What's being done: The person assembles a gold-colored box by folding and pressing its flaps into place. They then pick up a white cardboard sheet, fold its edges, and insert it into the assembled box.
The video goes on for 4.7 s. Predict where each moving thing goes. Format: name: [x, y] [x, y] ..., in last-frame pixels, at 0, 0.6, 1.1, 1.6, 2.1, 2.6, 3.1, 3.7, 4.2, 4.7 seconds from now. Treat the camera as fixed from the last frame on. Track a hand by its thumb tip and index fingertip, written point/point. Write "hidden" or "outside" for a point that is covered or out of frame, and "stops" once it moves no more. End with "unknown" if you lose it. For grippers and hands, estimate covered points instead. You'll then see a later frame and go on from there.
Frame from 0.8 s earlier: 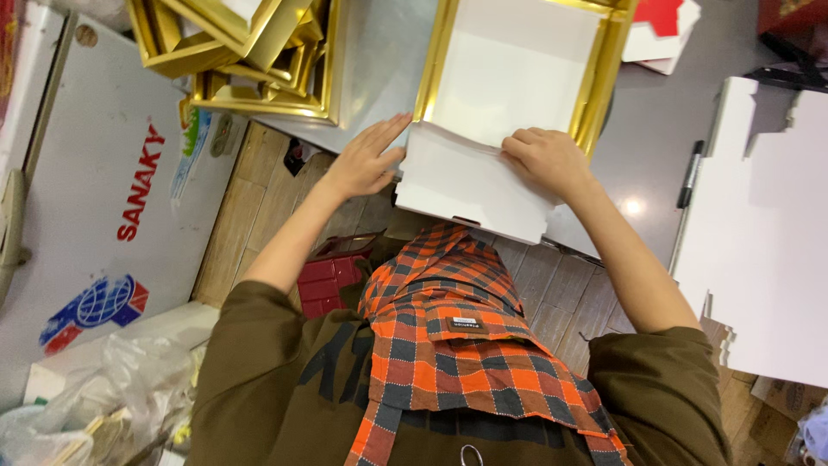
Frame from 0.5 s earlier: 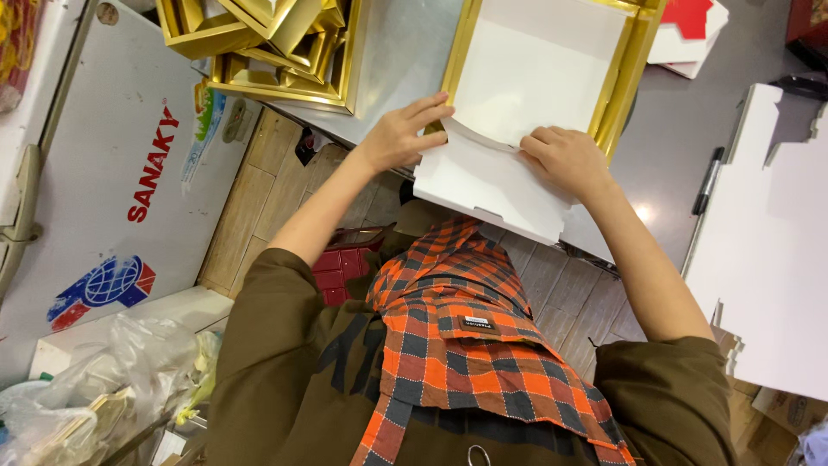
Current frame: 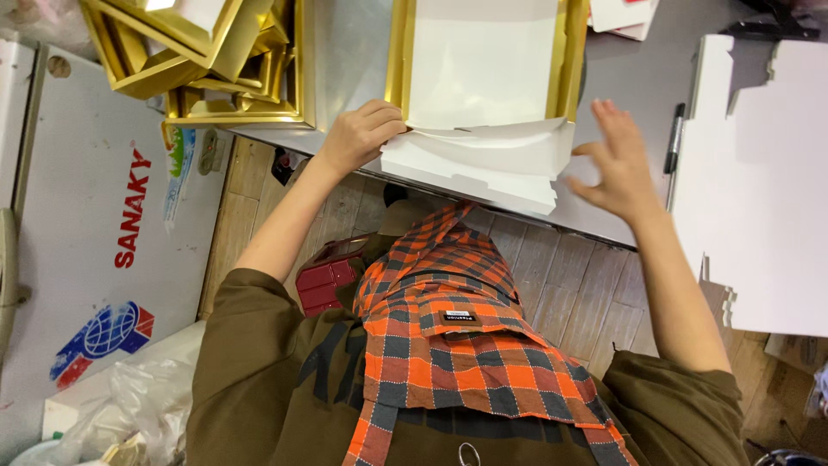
gold cardboard box with white interior: [484, 62] [496, 63] [509, 86] [493, 86] [483, 83] [490, 101] [509, 123] [510, 137] [505, 141] [493, 144]
left hand: [389, 130]/[399, 127] [430, 149]/[430, 129] [558, 177]/[572, 148] [580, 118]/[590, 77] [524, 32]/[541, 22] [538, 7]/outside outside [458, 30]/[465, 19] [455, 33]/[465, 24] [473, 27]/[481, 18]
right hand: [570, 174]/[581, 156] [571, 133]/[607, 112] [597, 108]/[616, 90] [582, 92]/[607, 70] [530, 110]/[601, 62] [557, 88]/[590, 12] [609, 88]/[615, 67] [607, 78]/[610, 61] [610, 75]/[605, 58] [597, 91]/[591, 76]

